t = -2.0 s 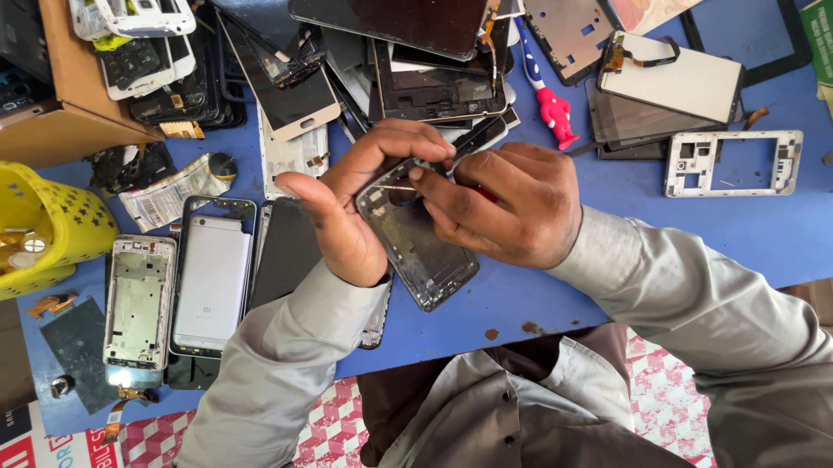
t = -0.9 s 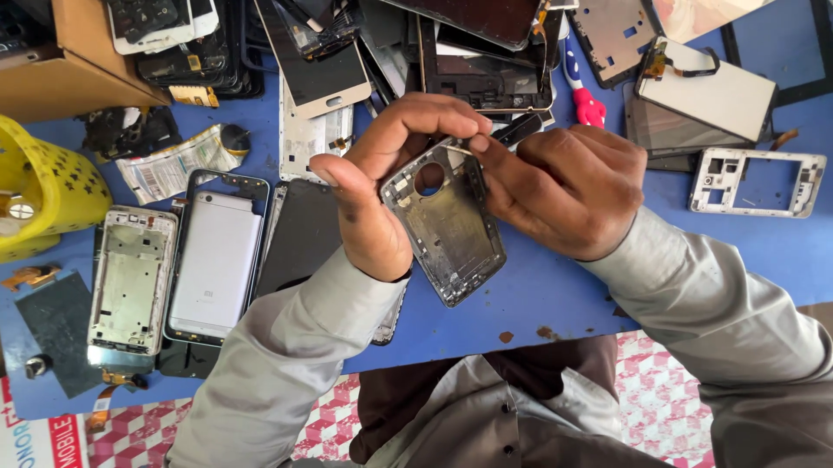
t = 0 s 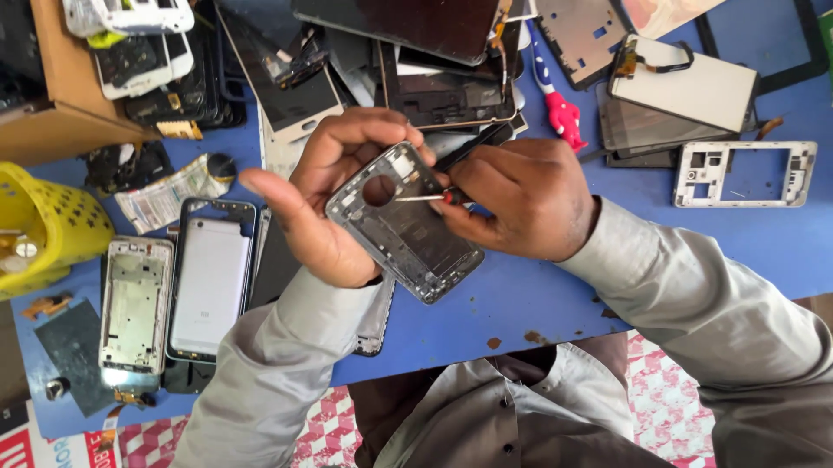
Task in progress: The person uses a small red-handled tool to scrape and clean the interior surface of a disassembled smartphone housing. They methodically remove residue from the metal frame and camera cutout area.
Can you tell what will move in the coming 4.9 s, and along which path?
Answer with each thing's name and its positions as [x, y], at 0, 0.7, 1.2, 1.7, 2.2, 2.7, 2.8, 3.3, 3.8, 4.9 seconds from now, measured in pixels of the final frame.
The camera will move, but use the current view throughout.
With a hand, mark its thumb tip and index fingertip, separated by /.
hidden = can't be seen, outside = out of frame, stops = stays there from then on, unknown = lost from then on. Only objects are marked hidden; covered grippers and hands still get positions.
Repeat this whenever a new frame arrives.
gray metal phone back housing with round camera hole: [405, 222] [427, 160] [421, 178] [418, 179] [414, 178] [415, 173] [413, 174] [411, 169] [419, 180] [417, 177]
small red-handled screwdriver: [444, 198] [491, 143] [472, 174] [446, 194] [442, 192] [445, 195] [445, 197] [426, 183] [426, 166] [429, 162]
left hand: [234, 187]/[396, 153] [364, 172]/[419, 127] [327, 166]/[472, 91] [331, 171]/[468, 108] [326, 178]/[468, 106] [326, 181]/[461, 106] [322, 177]/[459, 108] [319, 139]/[444, 111] [329, 146]/[445, 119] [327, 153]/[444, 124]
right hand: [443, 209]/[463, 186] [472, 158]/[494, 151] [464, 194]/[478, 174] [453, 207]/[484, 185] [448, 209]/[482, 181] [450, 208]/[479, 174] [451, 208]/[475, 171] [457, 191]/[446, 178] [459, 178]/[442, 168] [460, 182]/[442, 166]

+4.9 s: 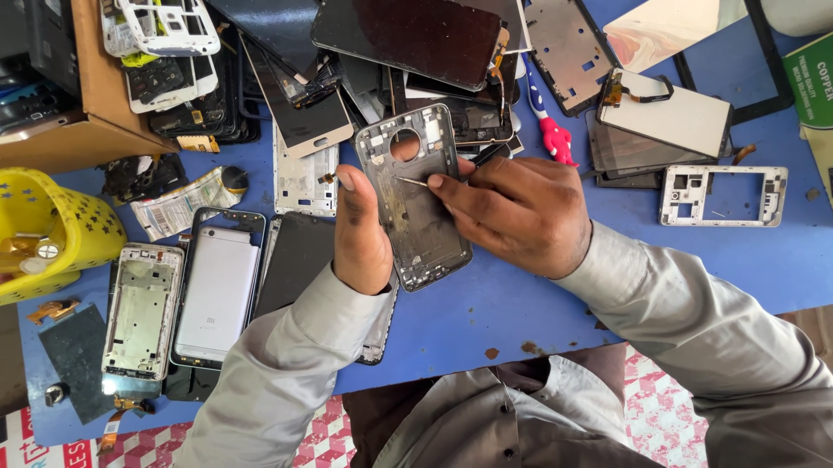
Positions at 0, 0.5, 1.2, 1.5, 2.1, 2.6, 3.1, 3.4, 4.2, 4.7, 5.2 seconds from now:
gray metal phone back housing with round camera hole: [414, 196] [415, 196] [411, 198] [405, 193] [395, 189] [387, 186] [384, 182] [381, 181] [369, 186] [366, 184] [358, 184]
small red-handled screwdriver: [424, 183] [421, 192] [417, 199] [415, 213] [420, 204] [418, 211] [422, 215] [418, 218] [415, 230] stops
left hand: [332, 174]/[438, 149] [341, 184]/[424, 147] [327, 191]/[431, 143] [319, 188]/[420, 140] [318, 186]/[415, 133] [312, 199]/[410, 139] [313, 226]/[406, 138] [323, 234]/[388, 125] [351, 213]/[376, 146] [357, 204]/[373, 145] [349, 195]/[363, 142]
right hand: [453, 201]/[437, 187] [455, 204]/[436, 188] [451, 207]/[430, 194] [453, 219]/[429, 206] [452, 211]/[432, 199] [446, 215]/[429, 201] [447, 216]/[434, 208] [444, 219]/[428, 210] [441, 234]/[422, 217] stops

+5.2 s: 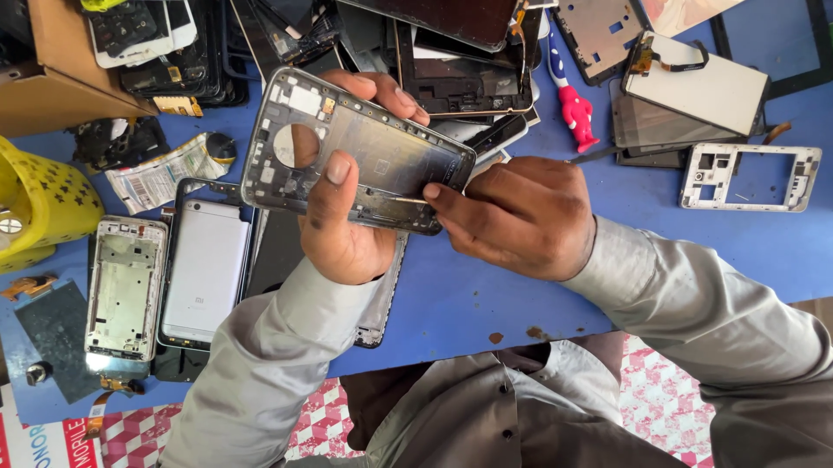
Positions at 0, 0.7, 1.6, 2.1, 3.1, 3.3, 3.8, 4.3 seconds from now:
small red-handled screwdriver: [423, 202] [417, 218] [417, 216] [424, 203] stops
left hand: [349, 168]/[365, 103] [347, 168]/[366, 104] [345, 163]/[381, 105] [330, 169]/[400, 111] [327, 160]/[401, 125] [330, 159]/[402, 123] [339, 158]/[404, 123] [343, 161]/[406, 126]

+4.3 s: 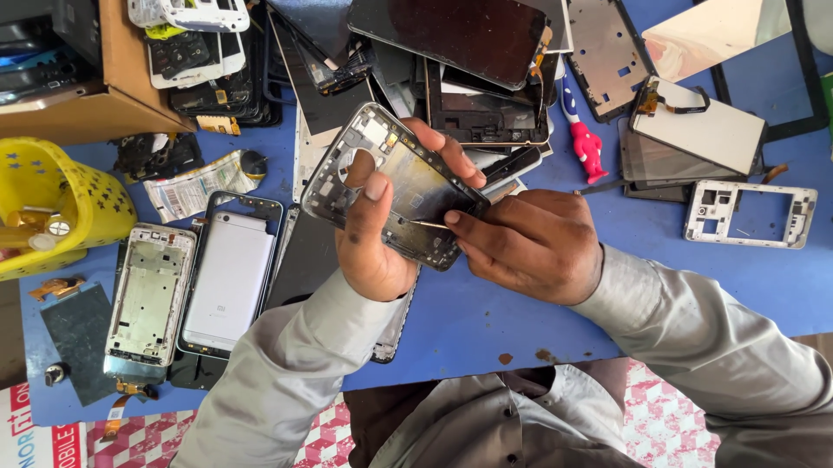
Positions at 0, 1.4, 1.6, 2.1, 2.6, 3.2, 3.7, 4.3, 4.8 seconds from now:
small red-handled screwdriver: [442, 227] [440, 228] [439, 229] [437, 226] [438, 230] [437, 225] [431, 236] [430, 240] [439, 220]
right hand: [466, 236]/[456, 219] [461, 233]/[451, 219] [461, 233]/[450, 221] [462, 233]/[448, 221] [458, 233]/[450, 220] [458, 231]/[443, 214] [455, 240]/[439, 225] [454, 243]/[440, 225] [460, 230]/[446, 218]

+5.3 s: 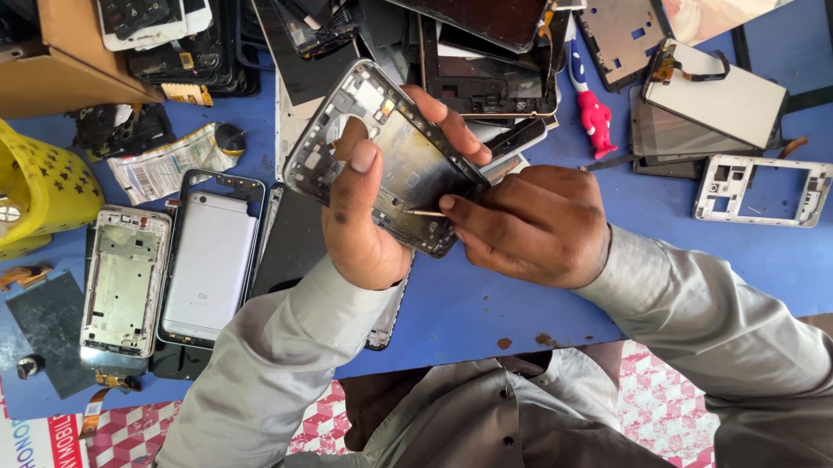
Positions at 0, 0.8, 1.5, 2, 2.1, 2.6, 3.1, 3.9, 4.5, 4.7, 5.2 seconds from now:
left hand: [361, 152]/[432, 126] [357, 150]/[428, 128] [353, 143]/[425, 130] [352, 138]/[426, 119] [354, 141]/[429, 121] [349, 143]/[426, 119] [343, 133]/[421, 113] [349, 133]/[427, 111] [359, 137]/[432, 114] [362, 139]/[435, 115] [360, 141]/[437, 119]

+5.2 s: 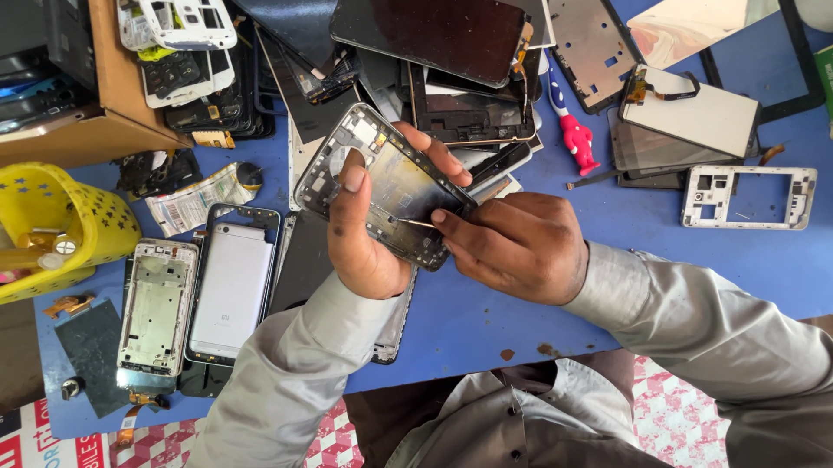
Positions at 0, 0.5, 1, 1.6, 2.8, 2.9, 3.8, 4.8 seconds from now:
left hand: [350, 174]/[418, 152] [352, 173]/[419, 151] [351, 173]/[417, 151] [354, 174]/[420, 149] [327, 186]/[412, 148] [326, 186]/[411, 148] [321, 185]/[414, 150] [296, 193]/[408, 151]
right hand: [457, 238]/[440, 217] [452, 247]/[435, 224] [448, 245]/[432, 226] [455, 243]/[437, 222] [448, 245]/[434, 223] stops

